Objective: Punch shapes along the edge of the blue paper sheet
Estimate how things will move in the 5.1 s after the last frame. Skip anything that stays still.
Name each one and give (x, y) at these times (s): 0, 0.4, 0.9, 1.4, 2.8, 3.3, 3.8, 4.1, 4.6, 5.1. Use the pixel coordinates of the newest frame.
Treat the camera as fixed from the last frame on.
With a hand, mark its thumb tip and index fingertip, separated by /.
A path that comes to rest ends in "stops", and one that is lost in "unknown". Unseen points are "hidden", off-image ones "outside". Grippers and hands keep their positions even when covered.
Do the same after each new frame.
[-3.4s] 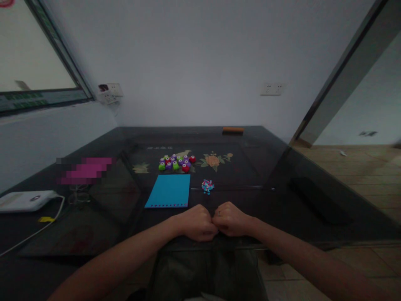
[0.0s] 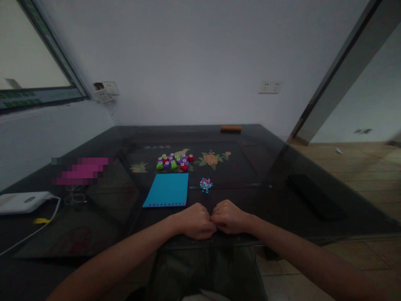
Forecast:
left hand: (211, 231)/(205, 232) (211, 231)/(205, 232) (211, 232)/(205, 232) (211, 231)/(205, 232) (211, 230)/(205, 232) (211, 231)/(205, 232) (211, 231)/(206, 232) (211, 231)/(206, 232) (214, 231)/(206, 232) (175, 166)/(173, 170)
right hand: (215, 222)/(218, 226) (215, 223)/(219, 226) (215, 222)/(219, 226) (216, 222)/(219, 227) (215, 223)/(218, 226) (215, 222)/(218, 226) (216, 222)/(219, 226) (215, 222)/(218, 226) (216, 216)/(219, 220) (208, 189)/(209, 192)

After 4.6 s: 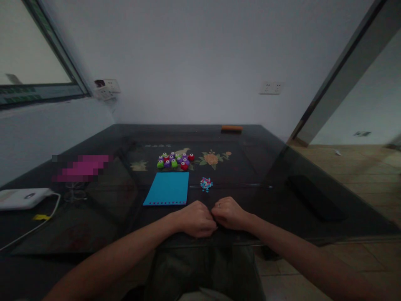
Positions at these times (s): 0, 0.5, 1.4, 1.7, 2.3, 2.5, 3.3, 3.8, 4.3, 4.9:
blue paper sheet: (169, 188) (169, 188) (168, 188) (168, 188) (173, 188) (173, 188) (172, 187) (174, 179) (181, 163) (182, 157)
left hand: (213, 229)/(206, 231) (176, 165)/(173, 168) (164, 182)/(166, 170) (164, 183)/(166, 171) (167, 184)/(169, 173) (167, 184)/(169, 173) (165, 175)/(165, 172) (162, 166)/(160, 165) unknown
right hand: (216, 215)/(219, 219) (208, 188)/(209, 191) (180, 181)/(188, 173) (181, 182)/(186, 172) (184, 183)/(188, 172) (185, 183)/(187, 172) (188, 175)/(187, 172) (183, 171)/(183, 170) (192, 159)/(192, 159) (194, 156)/(194, 157)

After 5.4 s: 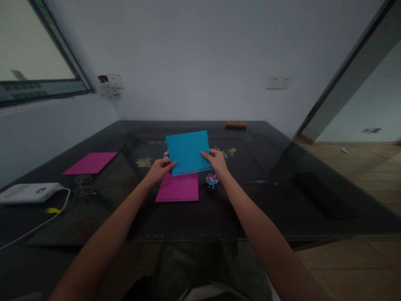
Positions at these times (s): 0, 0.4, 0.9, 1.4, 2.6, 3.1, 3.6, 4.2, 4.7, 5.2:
blue paper sheet: (189, 153) (189, 153) (186, 158) (160, 138) (161, 140) (168, 143) (197, 140) (198, 147) stops
purple craft punch: (191, 156) (191, 156) (191, 156) (191, 156) hidden (193, 155) (220, 167) stops
left hand: (177, 164)/(177, 168) (178, 164)/(177, 170) (180, 170)/(175, 175) (163, 155)/(160, 158) (164, 156)/(163, 158) (172, 159)/(171, 160) (199, 159)/(196, 161) (203, 165)/(200, 162) stops
right hand: (200, 152)/(200, 153) (201, 152)/(201, 153) (200, 154)/(199, 156) (205, 147)/(200, 157) (184, 156)/(187, 153) (192, 159)/(193, 153) (216, 172)/(216, 164) (219, 169)/(218, 166) stops

